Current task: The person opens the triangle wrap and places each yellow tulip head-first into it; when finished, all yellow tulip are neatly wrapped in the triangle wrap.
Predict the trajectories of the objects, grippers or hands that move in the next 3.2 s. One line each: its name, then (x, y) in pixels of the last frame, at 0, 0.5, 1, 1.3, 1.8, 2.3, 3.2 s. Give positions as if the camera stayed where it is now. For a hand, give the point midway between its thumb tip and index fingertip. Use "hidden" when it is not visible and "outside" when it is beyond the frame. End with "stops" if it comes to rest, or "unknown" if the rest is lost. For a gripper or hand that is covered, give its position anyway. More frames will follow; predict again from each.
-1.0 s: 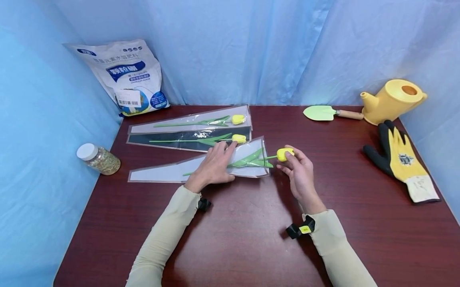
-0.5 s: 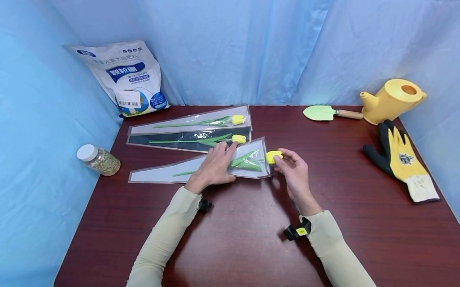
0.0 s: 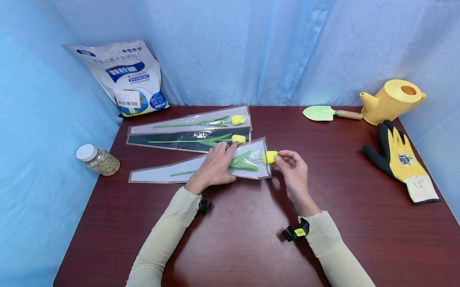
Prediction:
yellow tulip with green stem: (237, 163) (224, 165) (221, 166) (221, 166) (216, 167) (208, 169) (203, 169)
white triangular clear flower wrap: (201, 167) (201, 168) (202, 167) (202, 168) (201, 167) (192, 166) (188, 167)
left hand: (241, 160) (241, 159) (240, 159) (241, 159) (239, 159) (232, 163) (228, 164)
right hand: (280, 155) (273, 157) (270, 160) (270, 159) (267, 161) (261, 173) (257, 176)

